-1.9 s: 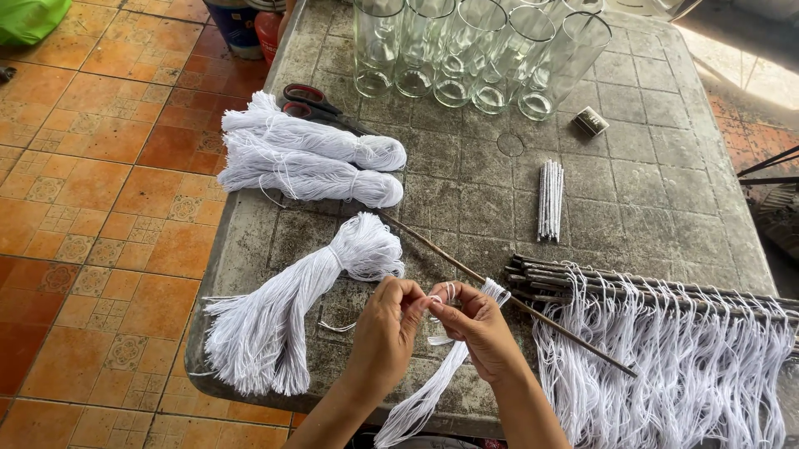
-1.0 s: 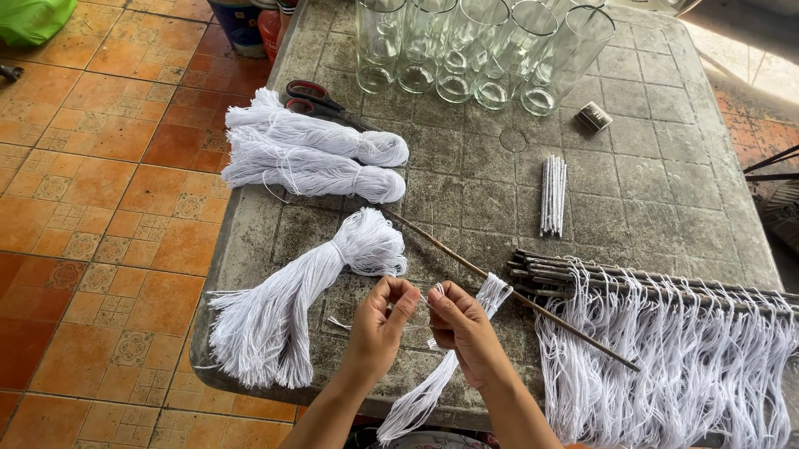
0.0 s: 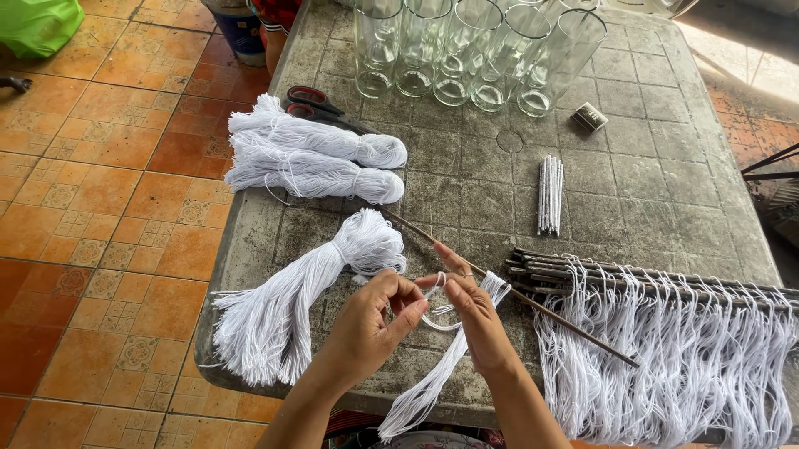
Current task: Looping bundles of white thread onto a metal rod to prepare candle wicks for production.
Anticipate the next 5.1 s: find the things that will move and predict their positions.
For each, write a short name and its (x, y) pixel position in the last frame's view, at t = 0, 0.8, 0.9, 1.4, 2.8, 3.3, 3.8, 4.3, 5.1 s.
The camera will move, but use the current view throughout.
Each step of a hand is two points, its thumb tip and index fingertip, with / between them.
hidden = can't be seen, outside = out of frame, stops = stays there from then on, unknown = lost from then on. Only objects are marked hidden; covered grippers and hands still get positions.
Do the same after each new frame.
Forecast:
small bunch of white thread strands: (433, 299) (427, 288) (428, 297) (419, 306) (412, 263) (423, 254) (430, 254) (459, 419) (431, 283)
left hand: (422, 305)/(416, 311) (425, 299)/(431, 282) (432, 305)/(431, 285) (426, 321)/(407, 293) (360, 268)/(369, 259) (364, 268)/(373, 261) (372, 267)/(382, 259) (378, 263)/(390, 247) (407, 283)/(418, 277)
right hand: (443, 290)/(419, 288) (435, 288)/(420, 283) (440, 284)/(420, 278) (433, 287)/(422, 290) (392, 270)/(395, 269) (402, 263)/(402, 255) (416, 256)/(415, 259) (528, 402)/(528, 424) (434, 291)/(435, 282)

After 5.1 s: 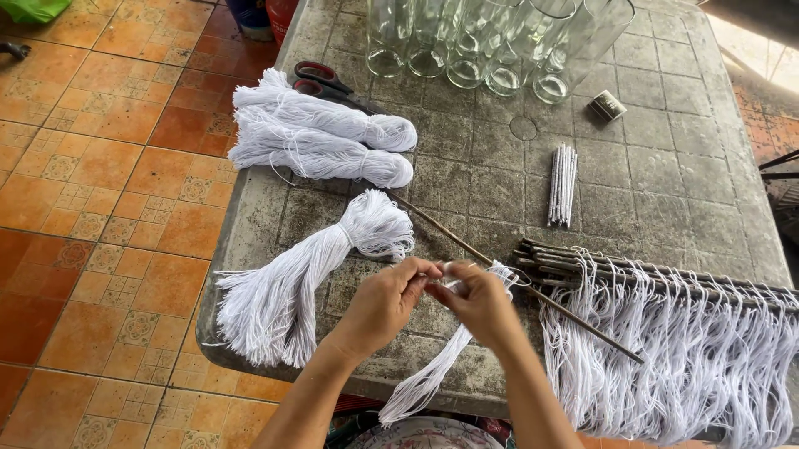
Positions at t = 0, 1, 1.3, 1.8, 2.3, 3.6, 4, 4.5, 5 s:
small bunch of white thread strands: (442, 274) (440, 281) (442, 278) (455, 261) (455, 277) (437, 276) (446, 290) (458, 279) (442, 282)
left hand: (417, 274)/(429, 267) (425, 278)/(430, 290) (436, 289)/(432, 303) (415, 278)/(421, 295) (441, 286)/(429, 298) (438, 301)/(443, 301) (439, 286)/(443, 273) (452, 299)/(443, 303) (434, 277)/(434, 272)
right hand: (444, 283)/(446, 274) (432, 291)/(431, 286) (437, 277)/(431, 277) (487, 248)/(487, 253) (447, 296)/(444, 281) (440, 283)/(437, 277) (460, 287)/(458, 280) (455, 277)/(454, 271) (451, 279)/(447, 279)

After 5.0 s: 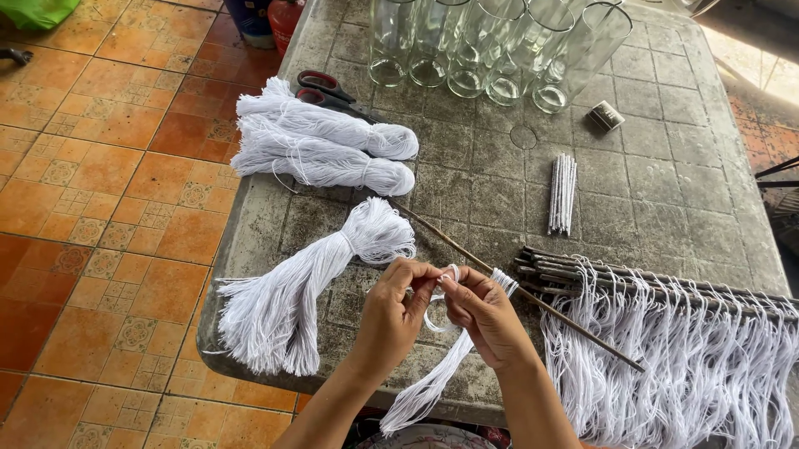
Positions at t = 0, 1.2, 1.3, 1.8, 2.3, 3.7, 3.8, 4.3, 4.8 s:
small bunch of white thread strands: (442, 287) (435, 293) (434, 293) (437, 293) (445, 277) (436, 318) (431, 303) (427, 291) (422, 320)
left hand: (434, 281)/(434, 277) (418, 278)/(419, 279) (418, 279)/(420, 278) (407, 272)/(413, 274) (432, 288)/(426, 290) (405, 386)/(393, 391) (412, 346)/(407, 339) (416, 313)/(409, 322) (391, 253)/(397, 249)
right hand: (451, 284)/(446, 284) (447, 290)/(437, 286) (445, 290)/(439, 290) (440, 289)/(435, 284) (446, 284)/(433, 276) (473, 245)/(446, 237) (457, 254)/(432, 250) (456, 250)/(419, 248) (413, 261)/(417, 249)

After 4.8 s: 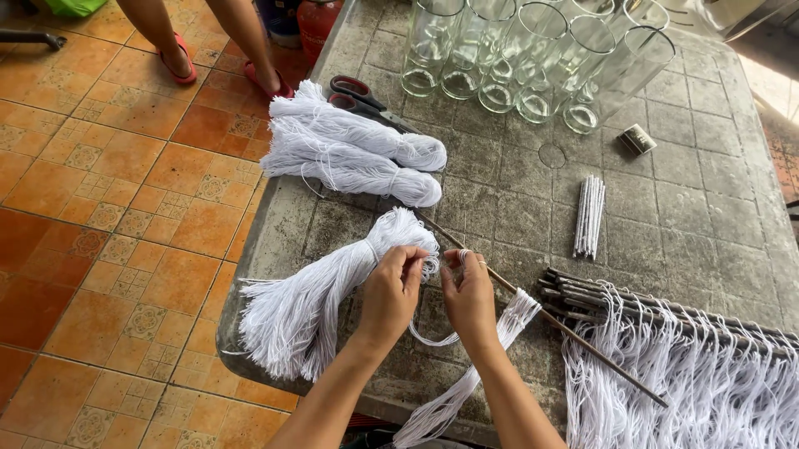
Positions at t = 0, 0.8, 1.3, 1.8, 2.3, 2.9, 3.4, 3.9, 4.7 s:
small bunch of white thread strands: (444, 334) (447, 338) (450, 337) (481, 314) (517, 284) (478, 308) (482, 289) (452, 318) (472, 295)
left hand: (418, 264)/(425, 261) (421, 266)/(427, 264) (421, 267)/(430, 262) (420, 268)/(423, 262) (462, 287)/(486, 271) (463, 304)/(470, 299) (442, 304)/(441, 310) (444, 292)/(461, 302) (461, 324)/(463, 331)
right hand: (438, 273)/(443, 261) (442, 272)/(447, 279) (437, 261)/(443, 259) (522, 294)/(512, 287) (499, 297)/(498, 288) (468, 319)/(460, 297) (472, 292)/(463, 305) (448, 328)/(438, 337) (470, 299)/(459, 294)

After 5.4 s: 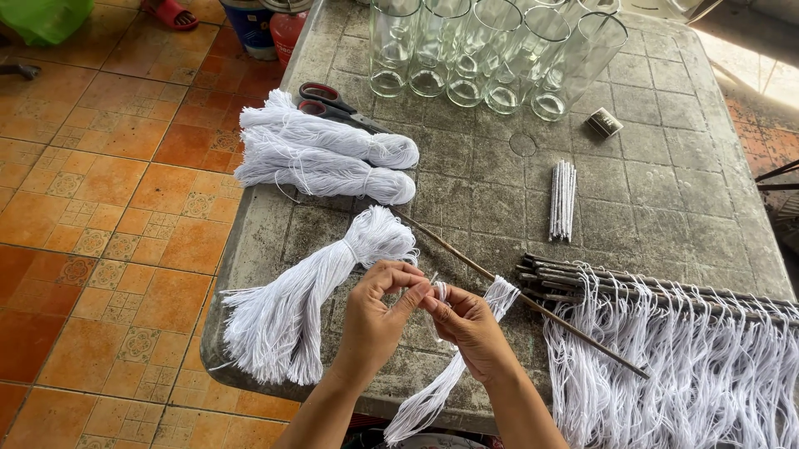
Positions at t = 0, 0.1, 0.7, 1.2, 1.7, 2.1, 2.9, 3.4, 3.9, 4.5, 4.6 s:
small bunch of white thread strands: (438, 292) (436, 291) (457, 269) (511, 301) (425, 286) (429, 291) (439, 303) (452, 285) (442, 288) stops
left hand: (426, 291)/(422, 295) (424, 286)/(422, 289) (399, 296)/(414, 303) (361, 275)/(375, 282) (407, 285)/(406, 290) (411, 287)/(409, 248) (425, 304)/(429, 294) (437, 320)/(437, 314) (431, 287)/(425, 290) (430, 298)/(424, 298) (431, 297)/(423, 296)
right hand: (431, 303)/(426, 307) (429, 304)/(424, 309) (478, 263)/(475, 265) (553, 255)/(545, 265) (431, 293)/(430, 287) (433, 292)/(431, 284) (445, 315)/(440, 307) (450, 286)/(449, 279) (444, 293)/(445, 286) (453, 283)/(436, 285) (450, 285)/(435, 286)

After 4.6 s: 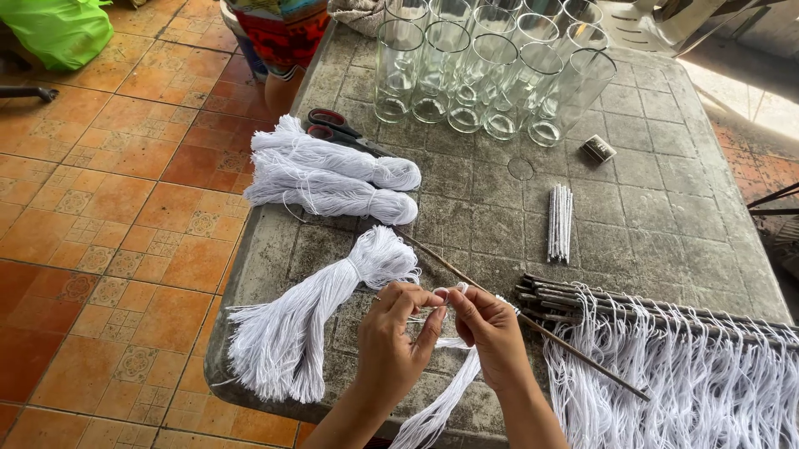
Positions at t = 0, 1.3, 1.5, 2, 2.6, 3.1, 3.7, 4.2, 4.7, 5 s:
small bunch of white thread strands: (447, 299) (437, 316) (437, 312) (437, 309) (438, 316) (438, 318) (445, 310) (441, 308) (436, 303) (441, 312)
left hand: (439, 309)/(431, 308) (425, 302)/(426, 304) (426, 301)/(425, 300) (429, 298)/(426, 296) (423, 300)/(422, 296) (417, 292)/(420, 293) (423, 292)/(425, 291) (427, 291)/(427, 288) (436, 315)/(429, 284) (438, 320)/(415, 261)
right hand: (456, 299)/(442, 300) (448, 304)/(438, 314) (452, 301)/(441, 304) (446, 309)/(429, 296) (443, 312)/(436, 312) (442, 318)/(437, 322) (442, 314)/(432, 302) (431, 319)/(432, 317) (443, 311)/(441, 309) (442, 315)/(439, 309)

